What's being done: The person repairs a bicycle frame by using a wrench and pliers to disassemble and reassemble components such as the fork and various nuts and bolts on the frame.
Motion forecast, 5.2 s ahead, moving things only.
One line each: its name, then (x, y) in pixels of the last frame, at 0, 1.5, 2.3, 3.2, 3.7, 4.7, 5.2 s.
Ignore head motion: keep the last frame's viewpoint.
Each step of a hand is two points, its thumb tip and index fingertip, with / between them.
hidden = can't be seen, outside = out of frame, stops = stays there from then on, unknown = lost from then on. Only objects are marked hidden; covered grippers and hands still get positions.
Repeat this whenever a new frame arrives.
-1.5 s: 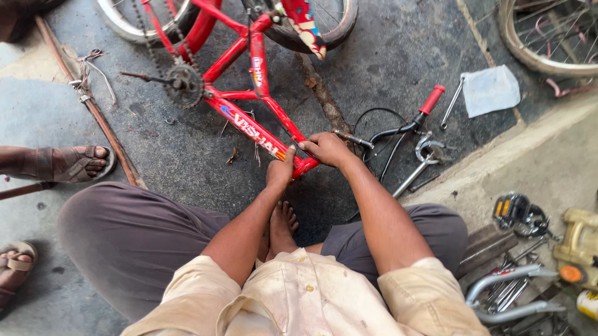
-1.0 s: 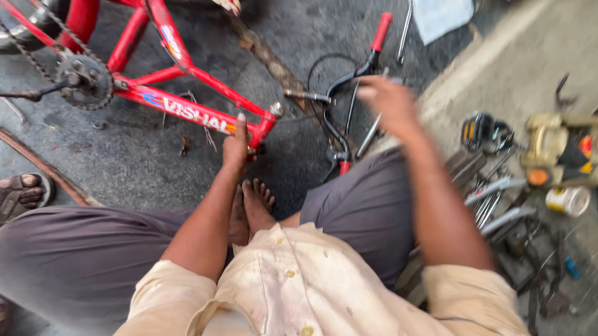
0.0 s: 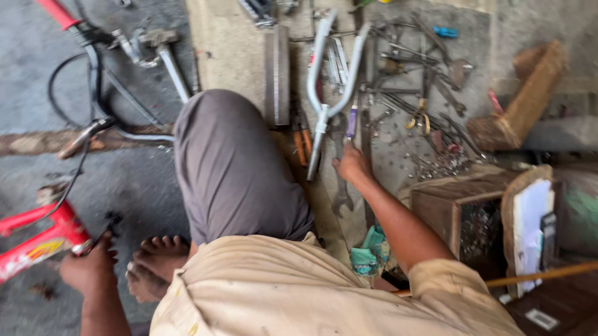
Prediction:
red bicycle frame: (23, 243) outside outside outside outside (5, 273) (5, 273)
large double open-ended wrench: (341, 173) (4, 199) outside outside (358, 169) (385, 187) (385, 187)
silver bicycle fork: (329, 98) (329, 98) (329, 98) (329, 98) (329, 98) (329, 123) (313, 111)
small steel pliers: hidden hidden hidden hidden hidden (318, 182) (310, 155)
left hand: (106, 232)/(98, 244) (88, 183)/(90, 186) (101, 181)/(88, 183) (88, 183)/(95, 177) (53, 259)/(63, 249) (47, 292)/(72, 279) (58, 292)/(83, 294)
right hand: (333, 160)/(346, 146) (129, 140)/(117, 122) (106, 148)/(101, 134) (143, 129)/(124, 100) (357, 154)/(367, 150) (302, 153)/(310, 154) (304, 152)/(322, 141)

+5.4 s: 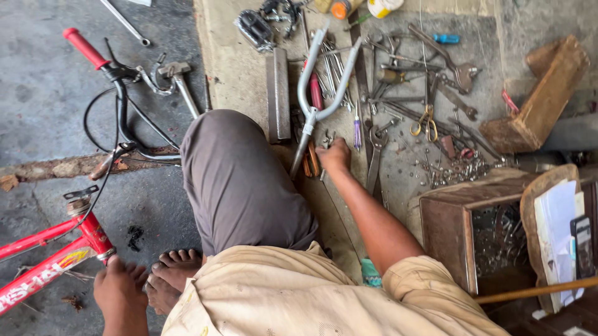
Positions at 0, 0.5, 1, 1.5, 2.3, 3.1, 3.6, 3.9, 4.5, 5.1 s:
small steel pliers: (326, 151) (372, 147) (359, 156) stops
long groove-joint pliers: hidden (356, 74) (353, 71) (395, 88) (191, 193) (237, 196) (226, 195) (216, 199) (213, 208) (218, 154)
left hand: (113, 256)/(117, 260) (161, 222)/(167, 216) (159, 228)/(164, 224) (162, 222)/(167, 218) (158, 185)/(173, 183) (225, 186)/(217, 185) (212, 187)/(206, 181) (206, 183)/(196, 172) (202, 194)/(196, 185) (197, 144)/(187, 126)
right hand: (320, 146)/(333, 142) (380, 139)/(378, 133) (358, 85)/(369, 77) (395, 100)/(396, 104) (262, 220)/(266, 210) (392, 87)/(398, 69) (370, 88)/(376, 71) (374, 94)/(386, 76) (398, 98)/(406, 87) (449, 83)/(449, 78)

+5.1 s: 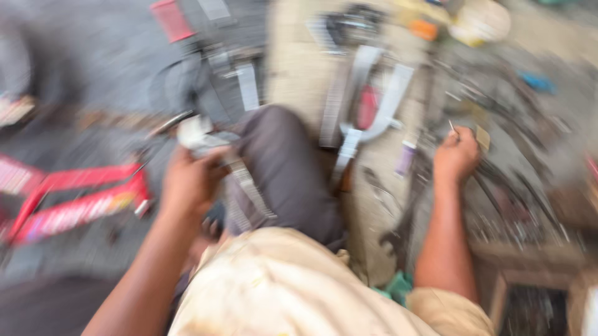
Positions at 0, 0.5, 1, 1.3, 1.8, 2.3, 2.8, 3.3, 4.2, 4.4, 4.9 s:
red bicycle frame: (51, 201) (51, 201) (51, 201) (51, 201) (51, 201) (55, 151) (36, 167) (56, 176) stops
long groove-joint pliers: (224, 168) (162, 148) (171, 168) (142, 202) (132, 220) (163, 229) (173, 227) (170, 219) (175, 212) (177, 207) (169, 202)
left hand: (210, 157)/(206, 142) (181, 129)/(167, 108) (188, 154)/(177, 140) (156, 181)/(148, 170) (144, 196)/(137, 187) (150, 213)/(156, 209) (165, 218)/(161, 212) (174, 212)/(165, 198) (157, 194)/(171, 192) (158, 199)/(174, 200) (185, 195)/(195, 201)
right hand: (451, 133)/(452, 128) (144, 133)/(139, 128) (140, 151)/(135, 140) (108, 187)/(100, 178) (95, 209)/(90, 202) (148, 142)/(167, 133) (124, 157)/(135, 163) (172, 213)/(176, 218) (175, 209)/(180, 216) (191, 220)/(200, 209) (197, 237)/(195, 190)

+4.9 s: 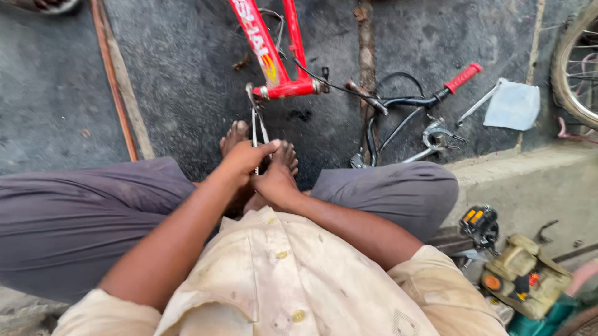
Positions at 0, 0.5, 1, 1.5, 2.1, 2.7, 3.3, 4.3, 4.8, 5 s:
red bicycle frame: (271, 35) (271, 35) (271, 35) (271, 35) (271, 35) (271, 35) (271, 35) (271, 35) (271, 26) (268, 18)
large double open-ended wrench: hidden hidden (377, 313) (396, 314) (387, 145) (357, 53) (344, 146) (349, 134) (333, 149) (331, 143)
long groove-joint pliers: (257, 131) (235, 157) (225, 150) (238, 144) (265, 139) (265, 133) (271, 128) (274, 129) (266, 133) (265, 125)
left hand: (271, 141)/(261, 147) (255, 152)/(259, 155) (232, 138)/(236, 149) (251, 136)/(250, 146) (281, 136)/(278, 145) (282, 134)/(280, 144) (286, 126)/(285, 137) (281, 126)/(274, 131) (277, 132)/(256, 116) (276, 128)/(253, 112)
right hand: (251, 179)/(283, 149) (380, 213)/(386, 201) (410, 302)/(411, 301) (400, 298)/(408, 307) (375, 150)/(374, 148) (357, 64)/(359, 57) (356, 146)/(352, 135) (344, 132)/(352, 128) (333, 137)/(340, 128) (326, 131)/(342, 109)

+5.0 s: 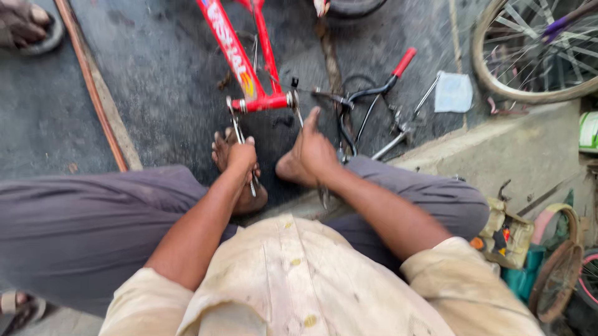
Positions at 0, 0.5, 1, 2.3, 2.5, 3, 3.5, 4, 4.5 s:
red bicycle frame: (241, 45) (245, 31) (247, 45) (239, 68) (241, 66) (234, 60) (222, 39) (226, 33) (229, 43)
large double open-ended wrench: (309, 147) (311, 142) (315, 151) (299, 156) (301, 154) (298, 151) (294, 147) (308, 145) (317, 142)
long groove-joint pliers: (241, 142) (246, 139) (250, 146) (234, 151) (235, 150) stops
left hand: (252, 144)/(228, 132) (248, 135)/(255, 147) (254, 151)/(252, 156) (247, 149)/(244, 162) (245, 146)/(246, 156) (246, 144)/(248, 158) (248, 144)/(251, 157) (248, 143)/(247, 153) (246, 142)/(250, 162)
right hand: (302, 139)/(313, 119) (303, 138)/(319, 110) (308, 139)/(321, 113) (286, 148)/(298, 133) (287, 144)/(299, 133) (290, 143)/(303, 118) (290, 144)/(304, 122) (303, 152)/(313, 134) (307, 132)/(309, 127)

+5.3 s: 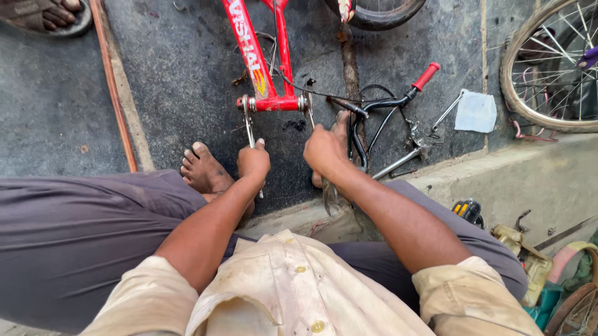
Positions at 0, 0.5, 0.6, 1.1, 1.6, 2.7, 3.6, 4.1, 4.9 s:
large double open-ended wrench: (319, 151) (312, 160) (319, 164) (343, 141) (321, 144) (359, 115) (342, 161) (352, 128) (334, 154)
right hand: (312, 141)/(321, 138) (307, 159)/(316, 150) (308, 154)/(322, 137) (331, 137)/(329, 135) (313, 140)/(318, 133) (339, 116)/(344, 126) (331, 139)/(336, 126) (337, 125)/(342, 128) (325, 145)/(329, 123)

